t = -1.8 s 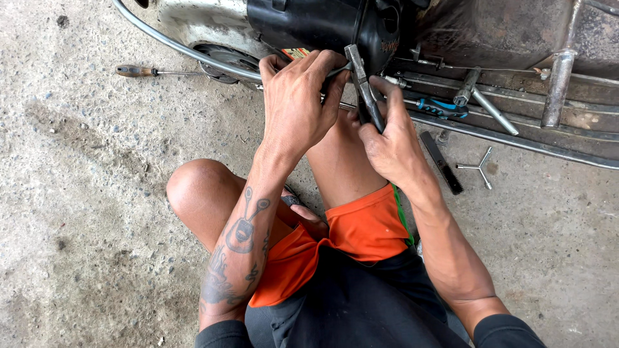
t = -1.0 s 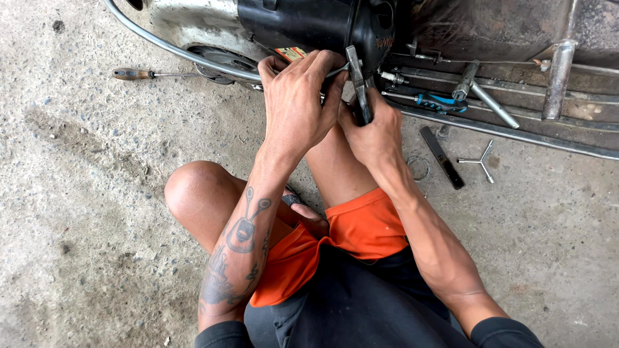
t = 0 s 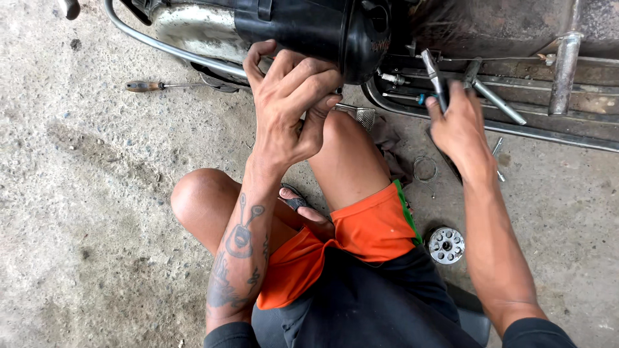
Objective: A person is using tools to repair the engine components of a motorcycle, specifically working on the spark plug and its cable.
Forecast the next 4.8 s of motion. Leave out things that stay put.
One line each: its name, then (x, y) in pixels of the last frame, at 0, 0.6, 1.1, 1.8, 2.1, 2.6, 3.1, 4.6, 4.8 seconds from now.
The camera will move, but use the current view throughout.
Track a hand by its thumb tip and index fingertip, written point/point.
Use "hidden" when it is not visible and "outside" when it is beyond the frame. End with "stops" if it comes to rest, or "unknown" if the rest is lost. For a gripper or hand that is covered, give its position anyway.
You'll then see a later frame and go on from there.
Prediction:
pliers with dark handles: (437, 82) (439, 75) (448, 77) (448, 77) (448, 77) (448, 77) hidden hidden hidden
long grey cable sleeve: (184, 54) (159, 52) (221, 63) (228, 72) (224, 66) (212, 59) (204, 54) (199, 61) (192, 69)
black spark plug cap with lead: hidden hidden hidden (367, 150) (378, 151) (421, 119) (434, 95) (378, 88) (370, 91)
left hand: (333, 91)/(343, 85) (286, 102)/(298, 79) (335, 81)/(329, 70) (329, 92)/(332, 85) (332, 85)/(332, 77) (337, 74)/(344, 53) (352, 75)/(350, 67) (342, 92)/(348, 78) (330, 93)/(334, 88)
right hand: (429, 103)/(440, 99) (433, 103)/(456, 79) (438, 98)/(463, 66) (370, 158)/(369, 150) (377, 150)/(374, 141) (410, 124)/(413, 103) (419, 103)/(427, 83) (363, 103)/(370, 80) (355, 105)/(363, 83)

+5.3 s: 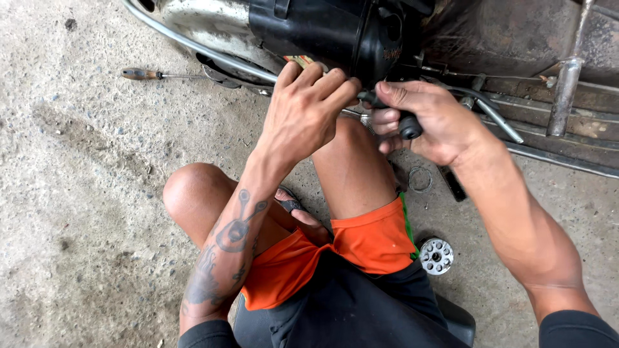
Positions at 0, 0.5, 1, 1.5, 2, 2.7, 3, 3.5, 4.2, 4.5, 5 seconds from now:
long grey cable sleeve: (211, 54) (209, 60) (209, 51) (207, 62) (207, 57) (213, 64) (214, 70) (227, 62) (215, 52) (214, 57) (226, 65)
black spark plug cap with lead: (392, 108) (396, 103) (413, 103) (395, 95) (387, 98) (390, 104) (395, 105) (399, 103) (407, 111) (405, 103) (398, 113)
left hand: (334, 90)/(350, 88) (337, 100)/(340, 99) (347, 105)/(359, 82) (350, 103)/(337, 101) (350, 98)/(347, 89) (348, 97)/(348, 89) (350, 109)/(347, 104) (340, 105)/(343, 103) (364, 110)/(357, 101) (359, 104)/(354, 96) (352, 104)/(357, 99)
right hand: (377, 87)/(380, 103) (378, 105)/(385, 82) (383, 109)/(377, 129) (381, 109)/(385, 86) (383, 91)/(377, 118) (382, 87)/(376, 111) (386, 107)/(382, 81) (382, 102)/(373, 128) (388, 118)/(393, 98) (389, 109)/(388, 92) (382, 98)/(391, 130)

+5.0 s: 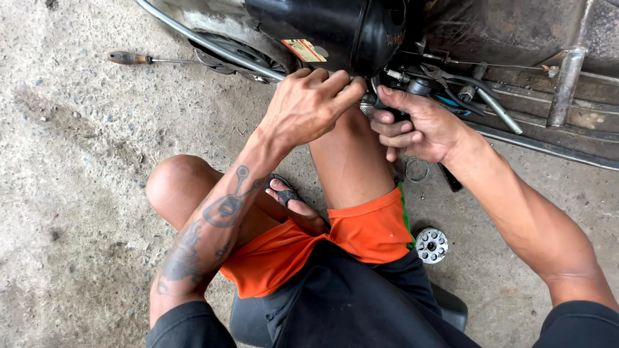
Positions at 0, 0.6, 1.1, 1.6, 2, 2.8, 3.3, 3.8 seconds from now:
long grey cable sleeve: (218, 49) (211, 50) (214, 48) (212, 45) (208, 45) (210, 41) stops
black spark plug cap with lead: (399, 102) (392, 84) (398, 98) (395, 99) (386, 99) (397, 97) (397, 100) (385, 101)
left hand: (352, 92)/(356, 87) (352, 98)/(352, 93) (349, 90)/(347, 90) (360, 100)/(357, 88) (367, 100)/(356, 95) (359, 97)/(357, 85) (369, 101)/(366, 86) (359, 98)/(353, 93)
right hand: (382, 86)/(392, 120) (393, 74)/(384, 63) (389, 103)/(408, 112) (380, 112)/(396, 93) (380, 112)/(394, 88) (381, 108)/(393, 89) (380, 111)/(394, 91) (373, 113)/(381, 80)

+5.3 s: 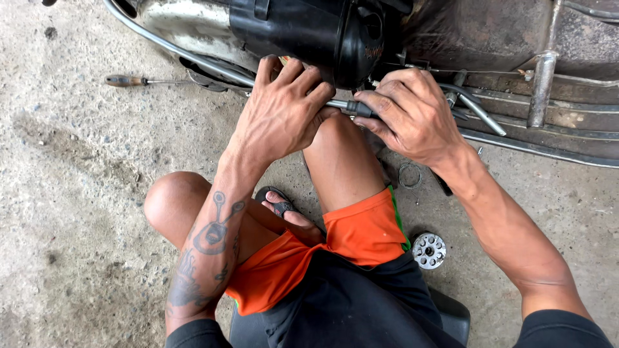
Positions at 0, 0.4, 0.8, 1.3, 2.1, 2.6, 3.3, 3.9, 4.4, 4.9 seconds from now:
long grey cable sleeve: (191, 57) (191, 66) (196, 68) (190, 72) (192, 65) (191, 62) (185, 61) stops
black spark plug cap with lead: (366, 110) (361, 113) (358, 117) (363, 120) stops
left hand: (343, 114)/(322, 97) (335, 111)/(329, 105) (335, 113)/(324, 112) (334, 122)/(323, 115) (332, 115)/(326, 113) stops
right hand: (357, 121)/(357, 96) (351, 121)/(354, 102) (352, 112)/(352, 133) (346, 126)/(348, 112) stops

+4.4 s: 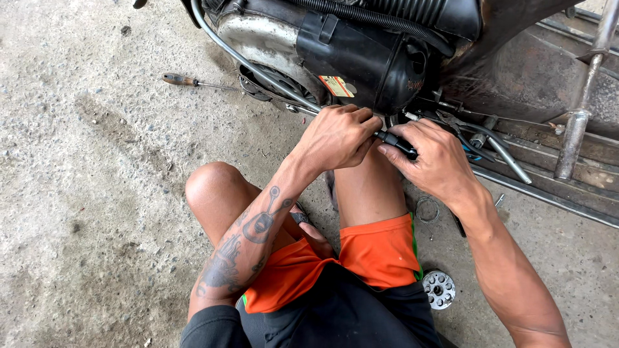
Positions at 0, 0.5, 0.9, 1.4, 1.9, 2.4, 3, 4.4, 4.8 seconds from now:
long grey cable sleeve: (250, 66) (250, 66) (251, 68) (254, 65) (253, 57) (259, 55) (259, 60) (257, 54) (256, 51)
black spark plug cap with lead: (400, 144) (400, 144) (398, 141) (409, 127) (401, 128) (413, 131) (411, 130) hidden hidden
left hand: (373, 137)/(369, 133) (374, 136)/(369, 132) (375, 136)/(370, 132) (381, 126)/(374, 122) (388, 124)/(380, 120) (400, 131)/(398, 124) (383, 124)/(372, 119) (356, 95)/(355, 97) (361, 95)/(363, 92)
right hand: (382, 145)/(389, 132) (382, 144)/(388, 134) (384, 145)/(390, 133) (397, 133)/(407, 116) (403, 118)/(399, 144) (403, 140)/(414, 126) (398, 135)/(406, 124) (377, 108)/(380, 97) (371, 103)/(380, 97)

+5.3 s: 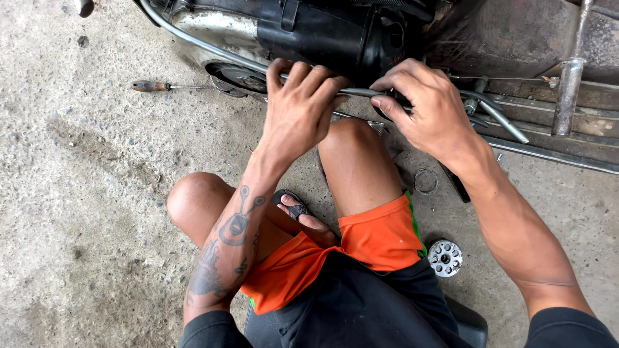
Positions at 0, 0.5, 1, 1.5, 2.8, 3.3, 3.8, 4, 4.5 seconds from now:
long grey cable sleeve: (215, 50) (221, 52) (222, 52) (215, 67) stops
black spark plug cap with lead: (399, 98) (399, 100) (399, 105) (391, 115) (393, 120) (399, 117) (399, 117) (400, 110) (397, 115)
left hand: (345, 95)/(344, 83) (359, 88)/(358, 83) (364, 100)/(356, 88) (364, 110)/(349, 102) (361, 113)/(357, 105) (370, 103)/(362, 105) (375, 121)/(351, 108) (356, 109)/(353, 98) (340, 101)/(351, 99)
right hand: (374, 98)/(378, 87) (378, 109)/(389, 90) (378, 110)/(385, 97) (382, 124)/(392, 104) (374, 139)/(382, 109) (382, 134)/(399, 92) (408, 101)/(395, 93) (390, 111)/(397, 80) (379, 111)/(386, 95)

